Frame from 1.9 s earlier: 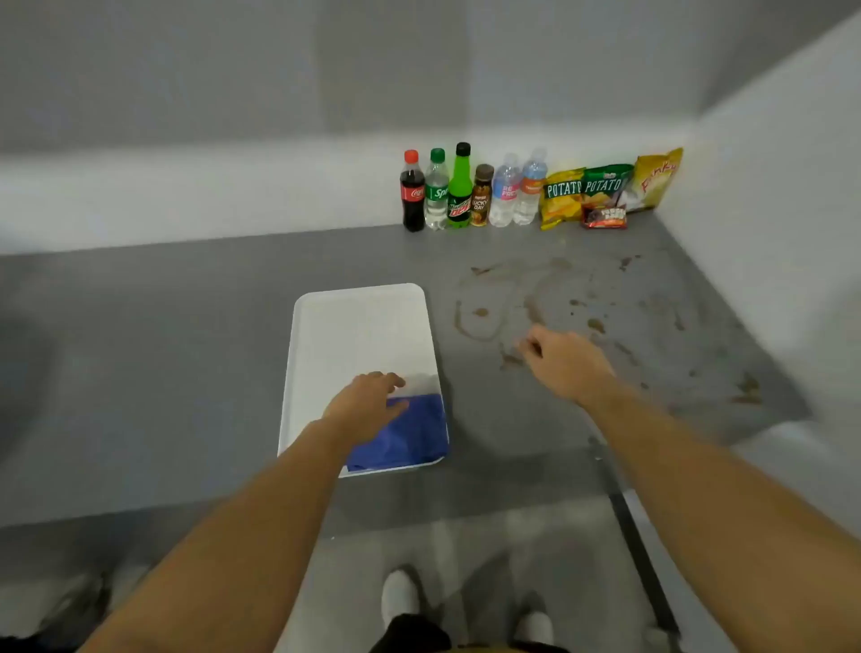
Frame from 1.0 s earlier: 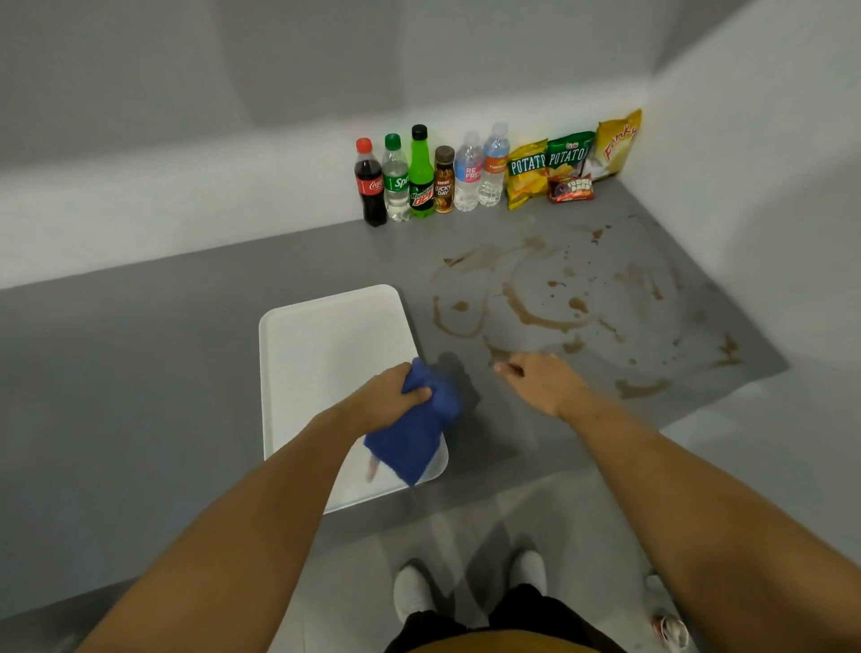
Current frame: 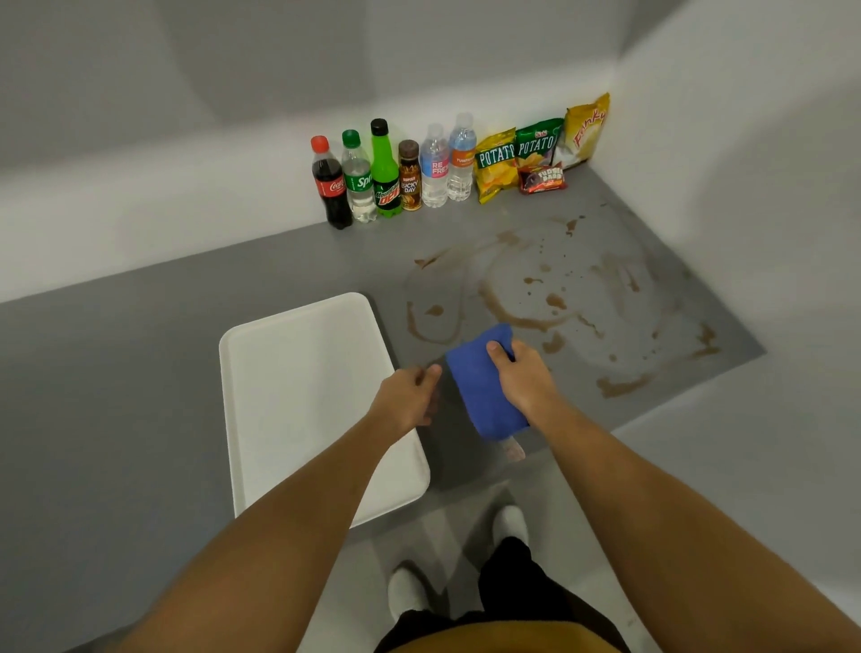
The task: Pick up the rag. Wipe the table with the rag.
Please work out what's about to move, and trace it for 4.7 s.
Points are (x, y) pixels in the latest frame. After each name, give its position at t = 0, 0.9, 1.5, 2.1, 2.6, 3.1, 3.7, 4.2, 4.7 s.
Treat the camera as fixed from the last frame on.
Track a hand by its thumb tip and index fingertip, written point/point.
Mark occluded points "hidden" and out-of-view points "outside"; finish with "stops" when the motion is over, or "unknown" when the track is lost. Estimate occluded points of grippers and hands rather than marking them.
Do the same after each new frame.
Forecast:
blue folded rag: (492, 382) (497, 373) (536, 391) (563, 369) (539, 385) (583, 371) (590, 348) (598, 375) (628, 342)
left hand: (436, 365)/(438, 387) (443, 358)/(435, 347) (470, 383)/(440, 355) (471, 384)/(441, 355) (469, 387)/(441, 358) (493, 377)/(474, 352) (524, 370)/(511, 341) stops
right hand: (492, 340)/(495, 341) (461, 378)/(463, 345) (507, 391)/(512, 359) (535, 363)/(537, 336) (508, 382)/(510, 351) (554, 364)/(559, 336) (560, 345)/(559, 318) (565, 367)/(576, 339) (598, 334)/(602, 309)

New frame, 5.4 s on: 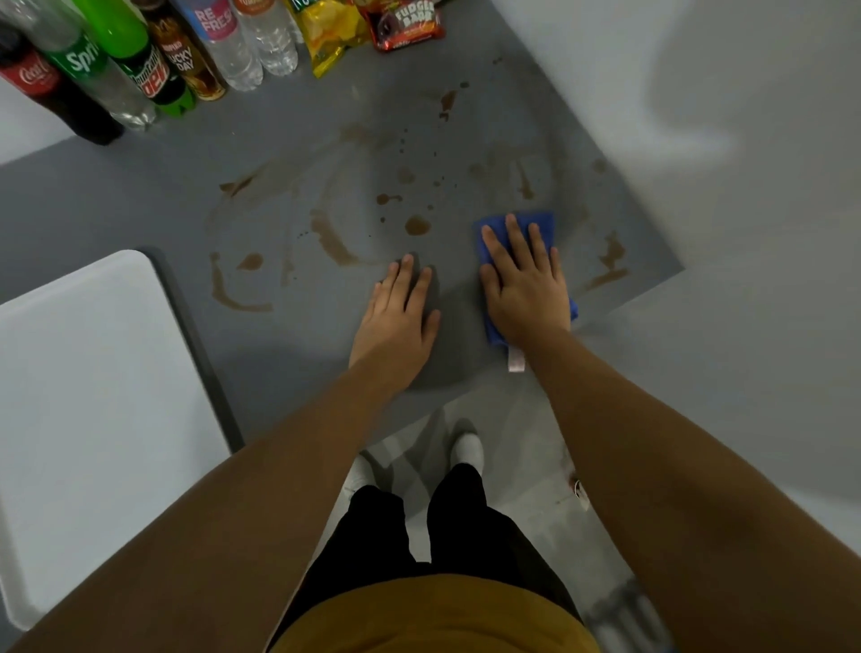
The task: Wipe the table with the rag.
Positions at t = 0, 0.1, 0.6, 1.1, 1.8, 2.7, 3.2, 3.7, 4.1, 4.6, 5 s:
blue folded rag: (525, 276) (541, 275) (525, 291) (569, 277) (592, 250) (561, 226) (550, 251) (566, 187) (546, 224) (559, 178) (591, 221)
left hand: (433, 309)/(420, 267) (433, 309)/(421, 267) (433, 309)/(421, 268) (443, 300)/(439, 260) (470, 293)/(468, 253) (472, 295)/(469, 255) (488, 249)/(476, 214) stops
right hand: (489, 264)/(495, 227) (504, 262)/(514, 226) (489, 280)/(502, 242) (537, 260)/(555, 226) (557, 234)/(567, 200) (524, 215)/(529, 179) (512, 244)/(515, 206) (532, 177)/(539, 143) (511, 212)/(523, 177) (525, 168)/(530, 134) (557, 210)/(577, 174)

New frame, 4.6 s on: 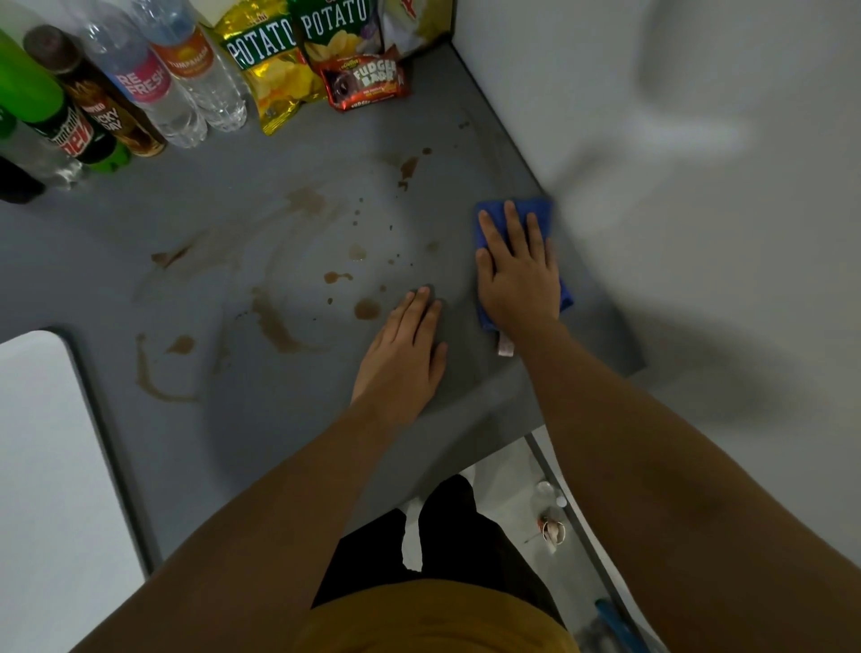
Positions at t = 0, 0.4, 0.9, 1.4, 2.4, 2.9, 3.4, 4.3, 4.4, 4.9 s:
blue folded rag: (521, 263) (551, 313) (523, 287) (546, 336) (476, 350) (415, 322) (430, 340) (370, 350) (365, 337) (286, 360)
left hand: (439, 340)/(429, 300) (440, 341)/(429, 301) (438, 341)/(428, 300) (440, 340)/(429, 301) (513, 353)/(485, 307) (443, 310)/(411, 271) (460, 331)/(442, 286) (396, 339)/(373, 296) (392, 327)/(372, 283) (309, 346)/(282, 306)
right hand: (485, 252)/(493, 213) (517, 299)/(540, 261) (486, 276)/(492, 237) (510, 323)/(532, 284) (535, 315)/(543, 282) (534, 314)/(543, 281) (534, 314)/(543, 281) (485, 321)/(495, 285) (461, 325)/(471, 287) (440, 329)/(452, 290)

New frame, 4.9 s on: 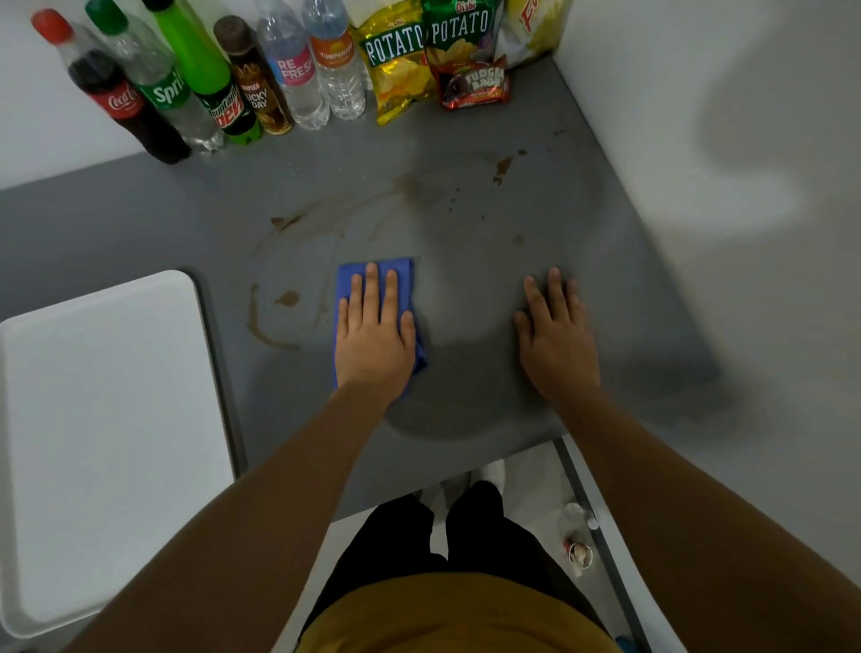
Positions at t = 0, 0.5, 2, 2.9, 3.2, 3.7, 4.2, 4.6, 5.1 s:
blue folded rag: (378, 323) (400, 305) (319, 328) (289, 329) (316, 306) (276, 307) (267, 280) (298, 251) (249, 249)
left hand: (401, 313)/(381, 274) (425, 299)/(410, 259) (340, 319)/(323, 280) (315, 318)/(288, 281) (337, 297)/(321, 260) (301, 296)/(273, 260) (288, 264)/(260, 231) (320, 239)/(297, 205) (273, 235)/(244, 203)
right hand: (523, 313)/(536, 279) (521, 313)/(535, 281) (441, 314)/(456, 277) (441, 315)/(456, 279) (441, 315)/(456, 278) (443, 316)/(457, 279) (441, 315)/(454, 275) (441, 314)/(454, 274) (423, 285)/(435, 253)

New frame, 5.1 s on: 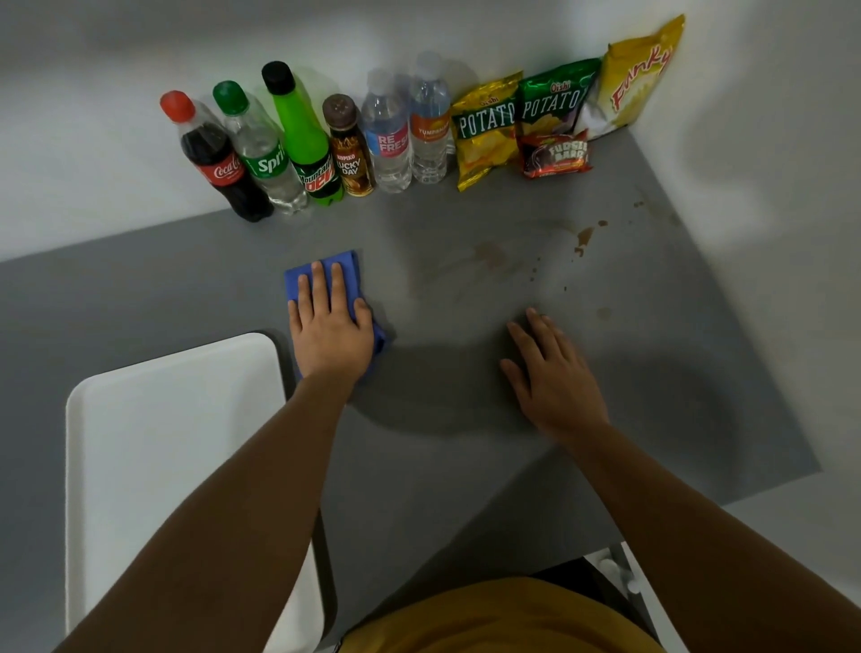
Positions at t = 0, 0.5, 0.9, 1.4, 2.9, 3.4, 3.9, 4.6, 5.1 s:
blue folded rag: (331, 314) (366, 324) (304, 311) (326, 269) (356, 259) (420, 295) (414, 283) (469, 316) (479, 283)
left hand: (356, 300)/(328, 267) (387, 314)/(362, 278) (327, 294)/(295, 266) (349, 257)/(327, 224) (379, 250)/(359, 215) (446, 292)/(436, 253) (439, 276)/(425, 238) (452, 286)/(446, 262) (410, 292)/(401, 259)
right hand: (510, 360)/(519, 326) (505, 358)/(517, 324) (504, 357)/(516, 323) (503, 359)/(516, 324) (506, 359)/(516, 325) (516, 354)/(527, 318) (532, 352)/(546, 316) (493, 310)/(504, 288) (442, 285)/(454, 251)

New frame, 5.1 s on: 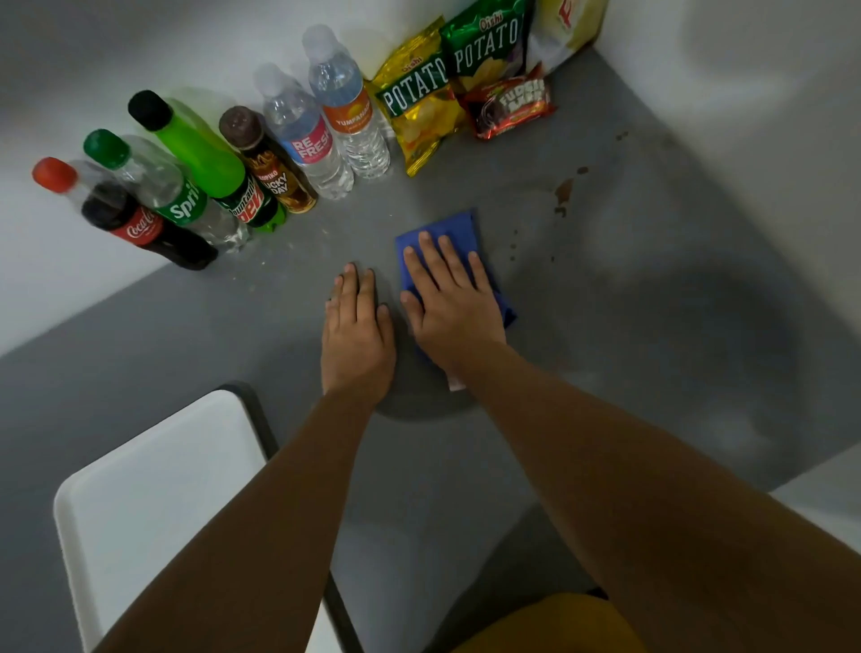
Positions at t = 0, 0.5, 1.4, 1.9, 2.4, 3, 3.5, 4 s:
blue folded rag: (452, 279) (519, 277) (549, 262) (509, 231) (588, 273) (589, 220) (587, 263) (627, 186)
left hand: (378, 307)/(361, 272) (378, 306)/(360, 271) (378, 306)/(361, 272) (408, 294)/(389, 263) (467, 268)/(440, 233) stops
right hand: (409, 292)/(416, 249) (480, 276)/(493, 230) (511, 258)/(523, 214) (478, 242)/(474, 203) (541, 270)/(561, 227) (551, 222)/(557, 181) (538, 258)/(557, 214) (587, 182)/(600, 142)

